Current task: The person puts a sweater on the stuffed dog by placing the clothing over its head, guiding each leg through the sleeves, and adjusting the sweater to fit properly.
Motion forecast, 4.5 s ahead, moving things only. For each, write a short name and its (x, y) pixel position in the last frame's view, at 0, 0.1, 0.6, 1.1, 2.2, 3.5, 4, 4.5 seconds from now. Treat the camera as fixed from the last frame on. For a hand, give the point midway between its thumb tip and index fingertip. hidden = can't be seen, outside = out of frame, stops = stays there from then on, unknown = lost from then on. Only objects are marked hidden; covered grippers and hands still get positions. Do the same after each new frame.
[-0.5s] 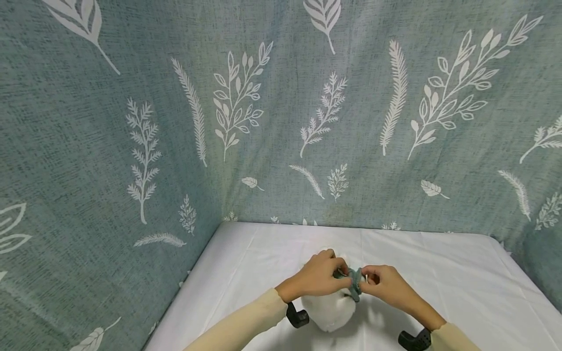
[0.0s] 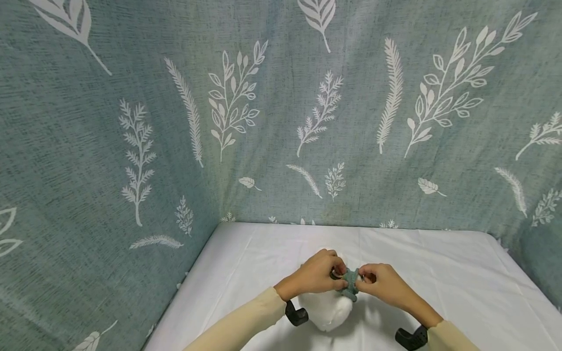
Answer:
white stuffed dog: (328, 300) (327, 300) (329, 301) (330, 299) (333, 299) (336, 297) (342, 297) (344, 296)
left hand: (338, 279) (338, 279) (325, 286) (333, 278) (328, 279) (336, 273) (336, 273) (331, 279)
right hand: (353, 283) (353, 283) (349, 279) (344, 275) (348, 284) (349, 286) (358, 295) (363, 300)

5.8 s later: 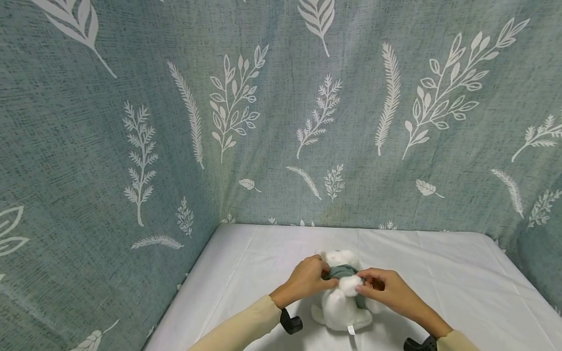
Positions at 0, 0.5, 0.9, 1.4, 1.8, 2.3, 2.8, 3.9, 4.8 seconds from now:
left hand: (326, 279) (334, 274) (337, 276) (333, 273) (327, 281) (326, 279) (323, 267) (320, 269) (324, 272)
right hand: (347, 282) (340, 282) (343, 280) (341, 280) (337, 278) (336, 276) (346, 286) (343, 285) (331, 285)

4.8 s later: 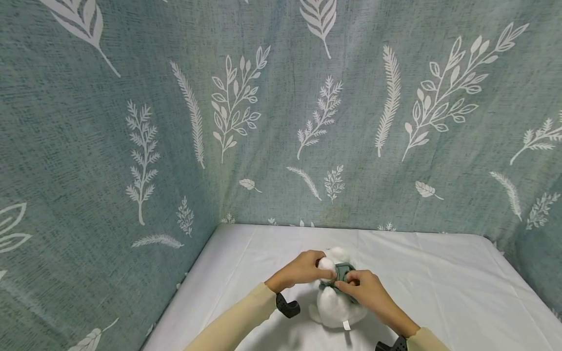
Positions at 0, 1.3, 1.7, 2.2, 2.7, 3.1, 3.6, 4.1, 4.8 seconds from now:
white stuffed dog: (337, 293) (336, 292) (334, 291) (329, 290) (329, 290) (332, 281) (340, 259) (337, 266) (336, 273)
small green sweater: (342, 276) (337, 277) (334, 277) (328, 276) (328, 278) (332, 275) (336, 271) (337, 284) (338, 292)
left hand: (324, 272) (315, 270) (312, 269) (306, 273) (308, 273) (312, 270) (321, 267) (320, 275) (326, 269)
right hand: (331, 285) (334, 280) (344, 266) (343, 277) (338, 277) (337, 273) (337, 273) (340, 276) (341, 280)

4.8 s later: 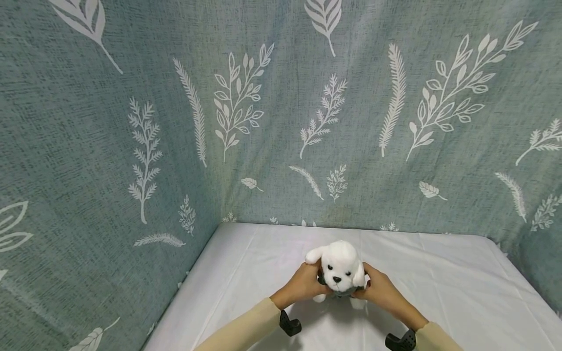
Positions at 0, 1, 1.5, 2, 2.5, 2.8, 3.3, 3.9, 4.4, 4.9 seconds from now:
white stuffed dog: (339, 273) (340, 275) (341, 279) (343, 280) (341, 280) (342, 281) (342, 281) (337, 283) (334, 287) (331, 286)
left hand: (329, 270) (320, 252) (341, 258) (348, 262) (344, 264) (345, 264) (339, 260) (337, 263) (331, 272) (330, 271)
right hand: (343, 280) (351, 285) (352, 290) (352, 290) (351, 291) (348, 292) (348, 292) (349, 290) (347, 282) (337, 275)

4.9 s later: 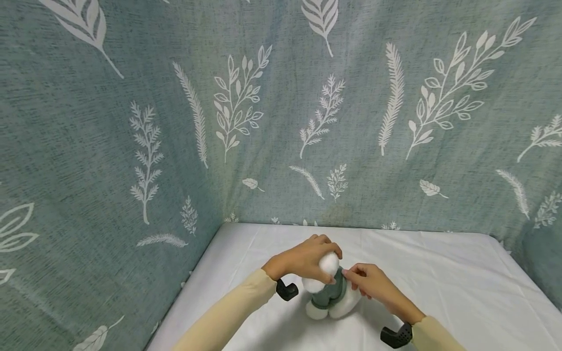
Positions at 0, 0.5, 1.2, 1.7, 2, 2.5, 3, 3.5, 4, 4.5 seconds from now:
right hand: (337, 274) (344, 280) (343, 274) (341, 273) (349, 276) (340, 273) (346, 278) (336, 271) (344, 273) (349, 292)

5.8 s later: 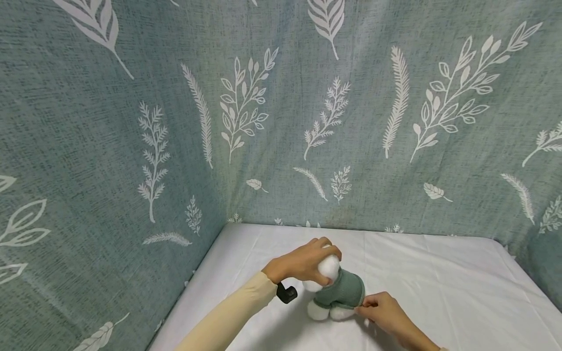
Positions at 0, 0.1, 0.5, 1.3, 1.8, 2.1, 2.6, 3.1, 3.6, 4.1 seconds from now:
white stuffed dog: (333, 287) (333, 287) (331, 286) (330, 280) (330, 279) (332, 279) (334, 277) (337, 273) (347, 270) (350, 272)
left hand: (329, 270) (329, 271) (328, 268) (308, 253) (313, 264) (314, 264) (316, 270) (323, 274) (329, 276) (333, 277)
right hand: (351, 313) (353, 314) (349, 315) (320, 305) (318, 304) (319, 305) (329, 299) (340, 291) (353, 283) (356, 284)

